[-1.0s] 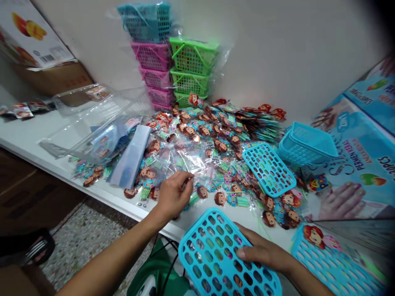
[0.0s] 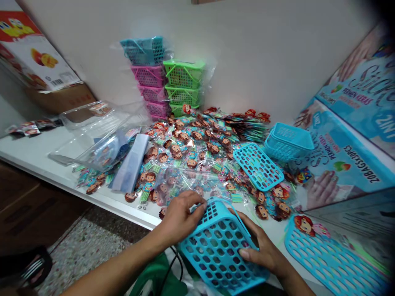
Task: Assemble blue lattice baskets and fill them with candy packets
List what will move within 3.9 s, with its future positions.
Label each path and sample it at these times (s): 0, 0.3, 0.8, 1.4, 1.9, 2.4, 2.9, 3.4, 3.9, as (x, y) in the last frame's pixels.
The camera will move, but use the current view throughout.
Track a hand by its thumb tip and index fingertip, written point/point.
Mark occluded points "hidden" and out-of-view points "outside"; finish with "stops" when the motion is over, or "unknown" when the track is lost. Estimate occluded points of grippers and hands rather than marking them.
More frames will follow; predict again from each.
filled blue lattice basket with lid: (219, 249) (217, 239) (220, 241) (220, 238) (211, 241) (212, 241) (218, 244) (213, 246) (222, 258)
clear plastic bag: (194, 185) (204, 177) (212, 180) (215, 177) (215, 177) (210, 180) (218, 178) (217, 180) (212, 186)
left hand: (205, 204)/(208, 208) (212, 186)/(211, 192) (219, 193)/(219, 197) (209, 180)/(209, 177) (202, 216)/(200, 194) (202, 217)/(204, 203) (208, 225)/(210, 200) (207, 221)/(203, 201) (216, 227)/(203, 211)
right hand: (244, 252)/(230, 211) (237, 234)/(228, 206) (240, 234)/(230, 213) (242, 238)/(234, 216) (241, 247)/(232, 222) (225, 199)/(222, 197) (229, 193)/(227, 198) (237, 210)/(230, 211) (231, 221)/(219, 215)

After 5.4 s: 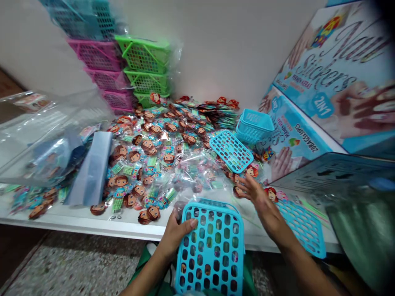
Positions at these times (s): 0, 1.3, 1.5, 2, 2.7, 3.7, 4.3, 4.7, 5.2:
filled blue lattice basket with lid: (211, 249) (211, 252) (211, 252) (212, 252) (209, 251) (217, 257) (221, 259) (222, 260) (221, 264)
clear plastic bag: (199, 179) (199, 181) (208, 180) (210, 179) (207, 178) (224, 186) (228, 196) (224, 200) (225, 203)
left hand: (197, 219)/(192, 204) (195, 224)/(188, 206) (196, 223)/(189, 207) (199, 216)/(193, 206) (193, 214)/(190, 205) (199, 227)/(195, 206) (203, 240)/(198, 208) (202, 242)/(199, 210) (201, 253)/(199, 211)
right hand: (256, 200)/(245, 181) (239, 214)/(231, 204) (245, 216)/(240, 205) (243, 214)/(237, 207) (241, 229)/(234, 217) (266, 234)/(239, 214) (237, 211)/(230, 209) (229, 214)/(222, 209) (237, 215)/(223, 216)

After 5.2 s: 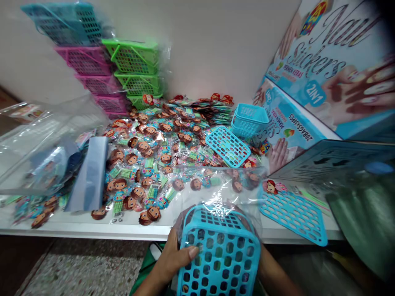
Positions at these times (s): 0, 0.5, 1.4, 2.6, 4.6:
filled blue lattice basket with lid: (219, 257) (211, 254) (209, 250) (212, 252) (212, 231)
clear plastic bag: (219, 197) (213, 195) (208, 188) (214, 216) (205, 224)
left hand: (198, 248)/(197, 208) (187, 237)/(193, 229) (190, 232)/(200, 237) (195, 248)/(200, 237) (228, 265)/(222, 217)
right hand: (233, 208)/(220, 211) (233, 223)/(220, 218) (243, 213)/(233, 212) (236, 257)/(223, 243) (243, 235)/(237, 217)

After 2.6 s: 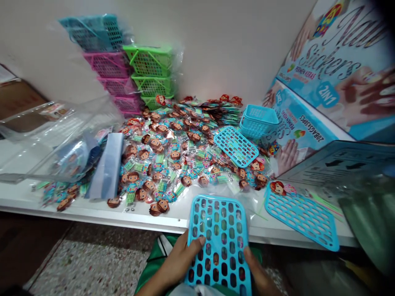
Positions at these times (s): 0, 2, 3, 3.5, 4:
filled blue lattice basket with lid: (218, 243) (219, 223) (209, 208) stops
clear plastic bag: (221, 210) (212, 216) (206, 205) stops
left hand: (203, 236)/(207, 228) (233, 254)/(229, 210) (233, 187)/(223, 186) (229, 185)/(223, 183) (236, 188)/(227, 187)
right hand: (241, 249)/(229, 237) (249, 229)/(243, 213) (238, 218)/(236, 200) (241, 227)/(241, 211) (245, 220)/(235, 207)

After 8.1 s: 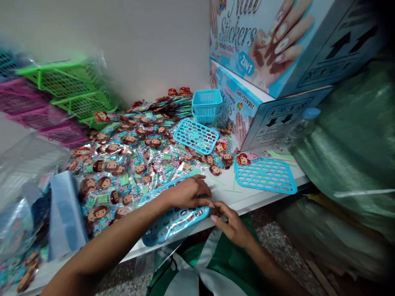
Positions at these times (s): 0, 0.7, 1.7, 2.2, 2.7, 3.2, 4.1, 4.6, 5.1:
filled blue lattice basket with lid: (176, 214) (175, 210) (176, 211) (177, 211) (173, 212) (171, 212) (167, 213) (167, 213) (175, 209)
clear plastic bag: (176, 215) (174, 212) (176, 210) (178, 211) (175, 210) (175, 216) (166, 218) (169, 213) (176, 212)
left hand: (213, 206)/(212, 200) (140, 203)/(141, 195) (171, 191)/(171, 189) (171, 192)/(171, 183) (189, 193)/(186, 178) unknown
right hand: (212, 216)/(210, 212) (191, 179)/(197, 185) (194, 178)/(190, 171) (209, 176)/(208, 177) (212, 180)/(199, 188) (214, 202)/(207, 202) (195, 204)/(191, 200) (202, 191)/(199, 186) (210, 179)/(208, 187)

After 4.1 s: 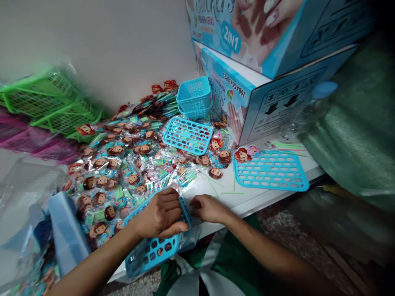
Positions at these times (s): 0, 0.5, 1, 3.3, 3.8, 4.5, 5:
filled blue lattice basket with lid: (156, 235) (155, 235) (162, 233) hidden hidden (104, 289) (164, 235)
clear plastic bag: (159, 235) (158, 235) (168, 230) hidden hidden (104, 289) (165, 235)
pink and yellow cartoon label: hidden hidden hidden hidden hidden (112, 218) (218, 185)
left hand: (188, 229)/(176, 226) (190, 221)/(177, 221) (185, 204)/(191, 185) (12, 198)/(6, 197) (9, 199)/(5, 198) (109, 238)/(111, 220) (172, 205)/(185, 191)
right hand: (192, 214)/(188, 209) (198, 199)/(195, 193) (205, 186)/(204, 193) unknown

